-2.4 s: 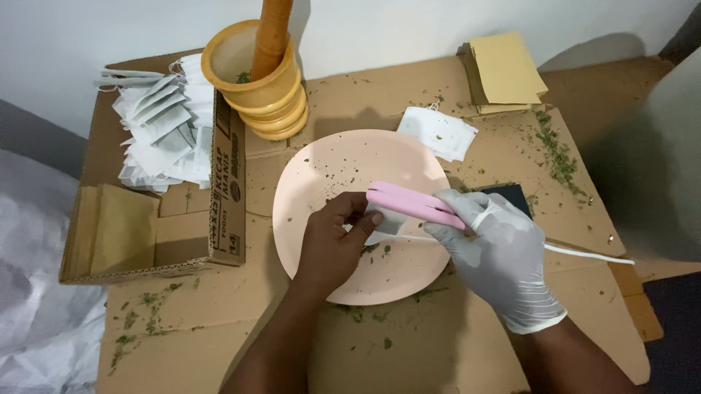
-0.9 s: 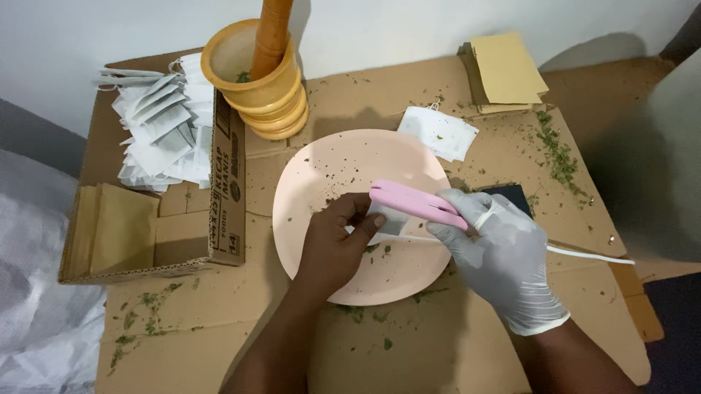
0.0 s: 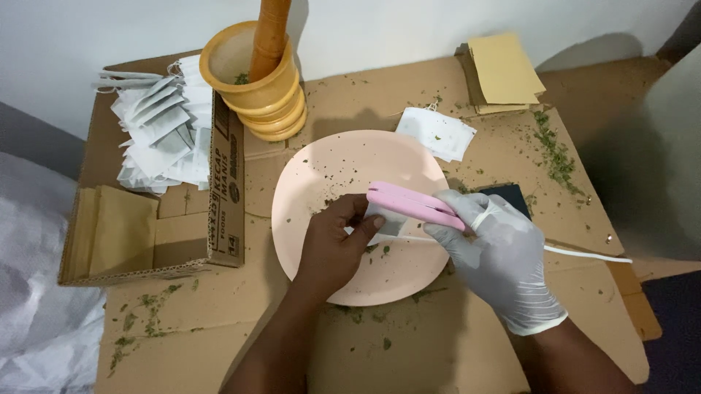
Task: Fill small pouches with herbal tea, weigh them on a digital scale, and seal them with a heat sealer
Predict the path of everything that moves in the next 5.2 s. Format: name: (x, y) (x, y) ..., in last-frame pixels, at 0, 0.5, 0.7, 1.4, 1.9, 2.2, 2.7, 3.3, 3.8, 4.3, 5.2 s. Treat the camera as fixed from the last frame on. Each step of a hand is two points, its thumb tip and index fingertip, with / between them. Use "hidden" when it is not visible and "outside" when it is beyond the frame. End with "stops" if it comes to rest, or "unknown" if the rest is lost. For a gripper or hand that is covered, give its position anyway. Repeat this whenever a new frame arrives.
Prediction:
pink heat sealer iron: (430, 209) (431, 210) (431, 210) (430, 209) (431, 210) (430, 212) (550, 165) (554, 176) (537, 179) stops
filled white tea bag: (388, 222) (388, 222) (389, 223) (388, 222) (388, 221) (390, 226) (381, 217) (322, 304) stops
brown kraft paper pouch: (506, 70) (506, 70) (506, 70) (506, 70) (506, 70) (506, 70) (506, 70) (506, 70) (506, 70) (506, 70) (358, 172)
left hand: (377, 220)/(381, 206) (376, 221)/(379, 204) (377, 218)/(381, 207) (377, 220)/(381, 204) (377, 218)/(383, 207) (378, 218)/(382, 213) (365, 212)/(367, 208) (310, 306)/(310, 298) (306, 309)/(304, 301) (281, 309)/(283, 295) (326, 198)/(306, 161)
right hand: (432, 219)/(433, 203) (430, 222)/(435, 200) (436, 216)/(434, 207) (434, 219)/(434, 203) (432, 219)/(433, 204) (431, 221)/(433, 204) (543, 179)/(555, 162) (540, 181)/(562, 183) (538, 146)/(561, 127) (498, 111)/(495, 103) (385, 168)/(385, 148)

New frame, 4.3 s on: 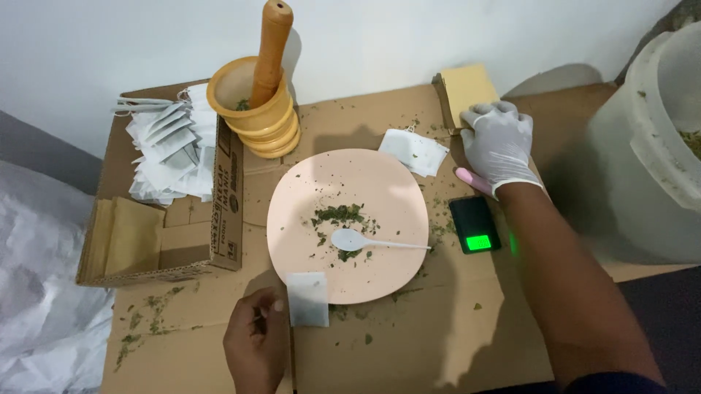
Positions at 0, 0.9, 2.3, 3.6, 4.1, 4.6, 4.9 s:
brown kraft paper pouch: (469, 92) (343, 184) (340, 201) (334, 171) (330, 172) (322, 176) (315, 170)
left hand: (274, 304)/(276, 293) (312, 205)/(295, 174) (334, 207)/(320, 179) (316, 216)/(325, 193) (318, 216)/(327, 194) (313, 210)/(315, 185) (308, 206)/(310, 186)
right hand: (467, 132)/(464, 124) (362, 181)/(362, 164) (342, 208)/(346, 185) (326, 212)/(338, 206) (336, 205)/(339, 211) (339, 201)/(329, 206) (331, 204)/(326, 199)

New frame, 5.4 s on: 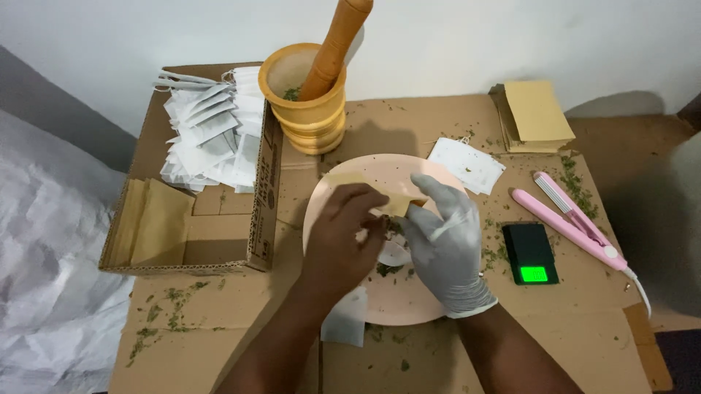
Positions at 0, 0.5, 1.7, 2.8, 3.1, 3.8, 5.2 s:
brown kraft paper pouch: (378, 197) (381, 211) (383, 205) (384, 207) (386, 208) (384, 211) (389, 205)
left hand: (378, 219)/(383, 204) (364, 221)/(377, 197) (354, 214)/(369, 188) (364, 219)/(383, 189) (359, 217)/(381, 190) (356, 206)/(364, 198) (343, 195)/(355, 168)
right hand: (405, 213)/(410, 217) (403, 215)/(403, 216) (401, 222)/(402, 221) (390, 229)/(393, 226) (391, 230)/(396, 235) (395, 230)/(406, 235) (395, 238)/(395, 206)

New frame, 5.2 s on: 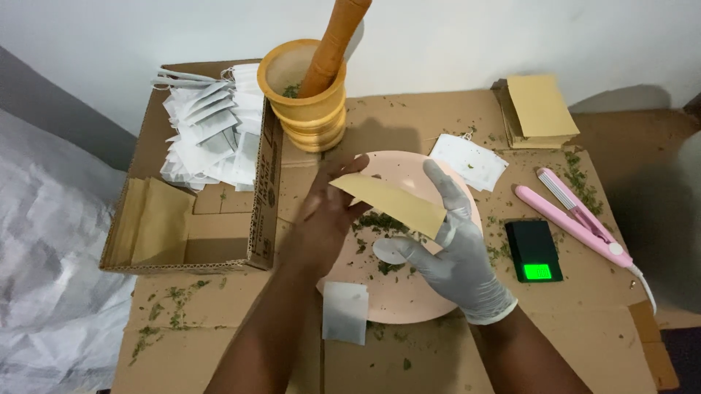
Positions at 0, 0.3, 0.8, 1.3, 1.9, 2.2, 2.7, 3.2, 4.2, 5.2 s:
filled white tea bag: (345, 312) (345, 312) (345, 312) (345, 312) (345, 312) (345, 312) (345, 312) (340, 310) (414, 211) (419, 212)
brown kraft paper pouch: (391, 202) (371, 215) (378, 211) (379, 238) (380, 246) (379, 244) (339, 208) (340, 207) (347, 212) (373, 219)
left hand: (345, 192)/(357, 164) (331, 189)/(342, 152) (335, 191)/(321, 141) (350, 255)/(394, 196) (354, 265)/(395, 209) (352, 264)/(392, 210) (344, 212)/(342, 168) (337, 218)/(341, 168) (352, 229)/(356, 177) (380, 236)/(380, 186)
right hand: (398, 236)/(398, 204) (392, 243)/(381, 214) (401, 239)/(380, 217) (413, 247)/(404, 252) (407, 254)/(414, 275) (409, 246)/(408, 268) (378, 255)/(391, 246) (338, 305)/(336, 273) (427, 216)/(442, 180) (443, 210)/(432, 179)

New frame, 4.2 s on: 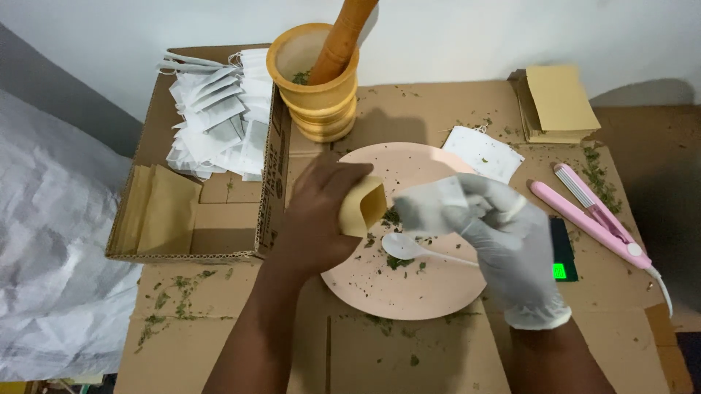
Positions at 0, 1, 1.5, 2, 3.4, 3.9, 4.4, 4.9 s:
filled white tea bag: (432, 207) (438, 209) (436, 208) (454, 207) (451, 205) (445, 212) stops
brown kraft paper pouch: (360, 206) (387, 214) (385, 212) (388, 214) (384, 205) (389, 210) (393, 214) (396, 217)
left hand: (364, 223)/(370, 170) (393, 231)/(395, 179) (388, 229)/(390, 175) (390, 234)/(393, 181) (388, 208)/(378, 163) (390, 225)/(387, 168) (396, 240)/(394, 172) (407, 258)/(400, 175)
right hand: (444, 213)/(460, 175) (463, 207)/(451, 174) (459, 206)/(446, 172) (476, 212)/(464, 178) (469, 211)/(465, 193) (463, 214)/(453, 191) (462, 214)/(451, 195) (465, 212)/(458, 199)

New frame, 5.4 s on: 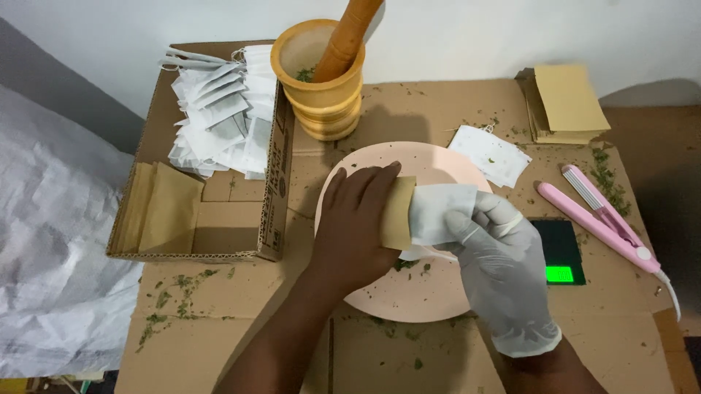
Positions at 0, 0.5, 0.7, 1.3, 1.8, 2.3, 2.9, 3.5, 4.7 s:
filled white tea bag: (440, 214) (434, 219) (430, 220) (425, 223) (422, 229) hidden hidden hidden hidden
brown kraft paper pouch: (396, 212) (403, 216) (404, 218) (406, 222) (407, 227) (402, 234) (402, 240) (402, 257) (417, 231)
left hand: (398, 241)/(396, 169) (391, 239)/(398, 173) (391, 242)/(399, 174) (404, 259)/(407, 180) (417, 261)/(419, 191) (414, 263)/(425, 205) (409, 263)/(433, 218) (399, 279)/(443, 239) (359, 235)/(406, 202)
right hand: (453, 218)/(449, 201) (440, 222)/(441, 201) (437, 224)/(441, 200) (445, 223)/(445, 201) (454, 220)/(454, 206) (429, 246)/(422, 234) (413, 257)/(418, 244) (405, 264)/(418, 260) (440, 249)/(424, 209)

